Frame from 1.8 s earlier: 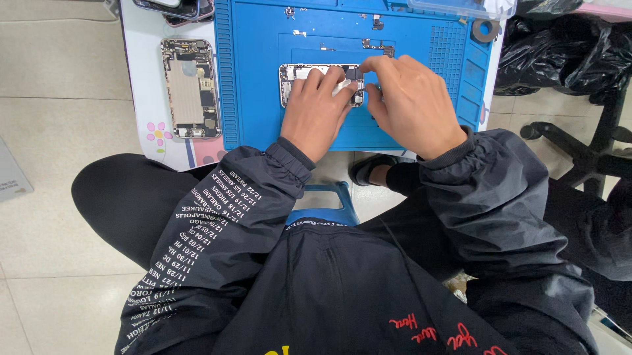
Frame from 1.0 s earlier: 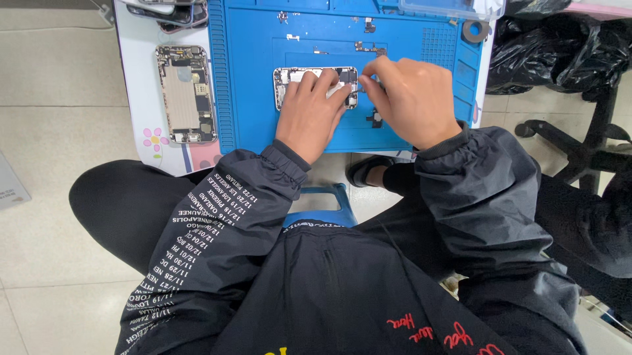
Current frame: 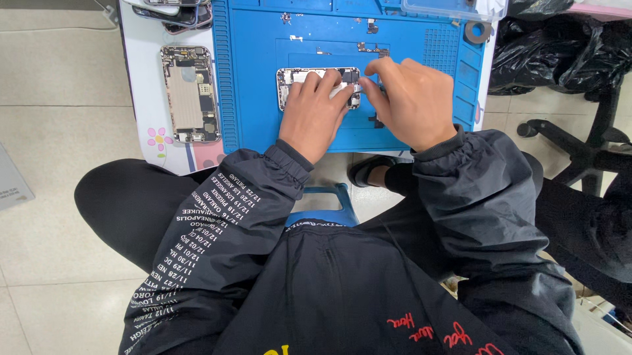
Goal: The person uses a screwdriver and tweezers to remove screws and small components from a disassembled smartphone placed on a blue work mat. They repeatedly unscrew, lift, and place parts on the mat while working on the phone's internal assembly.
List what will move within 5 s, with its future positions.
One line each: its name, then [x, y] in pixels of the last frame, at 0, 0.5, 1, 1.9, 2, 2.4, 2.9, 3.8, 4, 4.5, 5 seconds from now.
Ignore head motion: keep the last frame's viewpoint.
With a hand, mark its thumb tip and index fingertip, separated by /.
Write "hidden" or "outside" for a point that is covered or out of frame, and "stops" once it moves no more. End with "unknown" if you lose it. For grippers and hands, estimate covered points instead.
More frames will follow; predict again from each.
light blue screwdriver: hidden [378, 87] [377, 84] [369, 87] [368, 87] [365, 88] [367, 88] [372, 89] [373, 89] [374, 89] [364, 90]
right hand: [362, 80]/[371, 75] [369, 81]/[368, 74] [372, 82]/[371, 72] [359, 82]/[392, 107] [355, 85]/[387, 103] [367, 93]/[382, 84] [366, 92]/[397, 91] [372, 86]/[361, 77] [361, 83]/[372, 76] [369, 93]/[361, 78] [373, 94]/[362, 84]

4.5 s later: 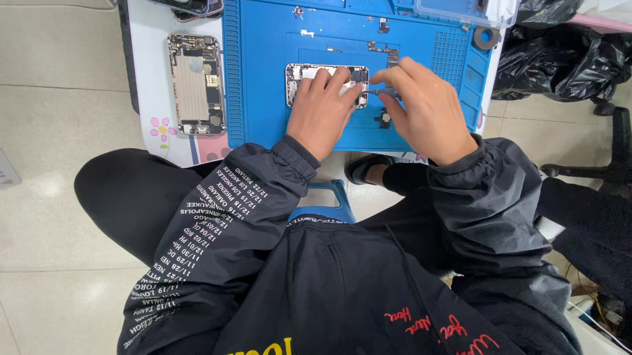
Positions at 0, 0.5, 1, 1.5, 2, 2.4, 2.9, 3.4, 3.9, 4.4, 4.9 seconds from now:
light blue screwdriver: [389, 92] [378, 91] [388, 91] [393, 92] [397, 94] [401, 96] [507, 74] [491, 76] [486, 87] stops
right hand: [379, 93]/[373, 79] [383, 95]/[373, 84] [383, 92]/[377, 85] [372, 85]/[373, 81] [366, 87]/[381, 75] [383, 87]/[387, 79] [501, 70]/[508, 56] [485, 76]/[491, 64] outside outside outside

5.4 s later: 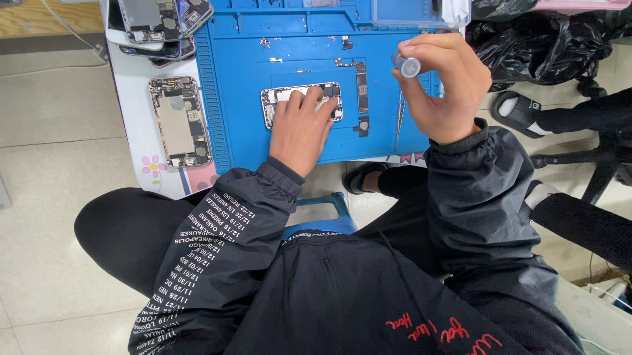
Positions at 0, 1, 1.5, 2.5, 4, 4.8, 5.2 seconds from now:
grey precision screwdriver: [406, 64] [353, 84] [352, 86] [349, 97] [353, 101] stops
right hand: [398, 62]/[408, 52] [350, 97]/[358, 73] [348, 98]/[357, 74] [339, 92]/[344, 87] [355, 105]/[347, 87] [346, 101]/[347, 87] [351, 100]/[349, 89]

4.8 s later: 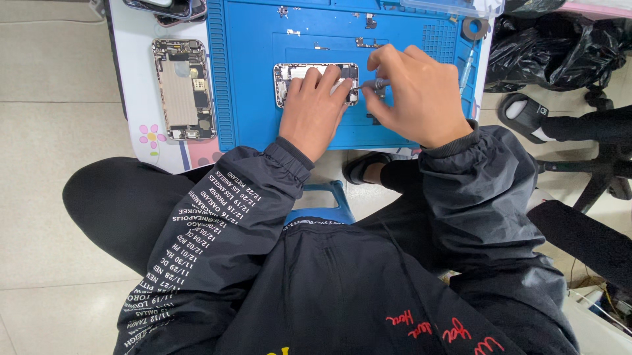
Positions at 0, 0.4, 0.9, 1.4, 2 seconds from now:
grey precision screwdriver: [378, 85] [380, 84] [409, 76] [414, 80] [404, 82]
left hand: [343, 103]/[347, 79] [343, 105]/[347, 80] [349, 87]/[347, 76] [358, 88]/[359, 85] [331, 89]/[334, 85]
right hand: [367, 84]/[371, 68] [373, 84]/[373, 71] [398, 81]/[410, 63] [396, 83]/[417, 66] [390, 85]/[402, 71]

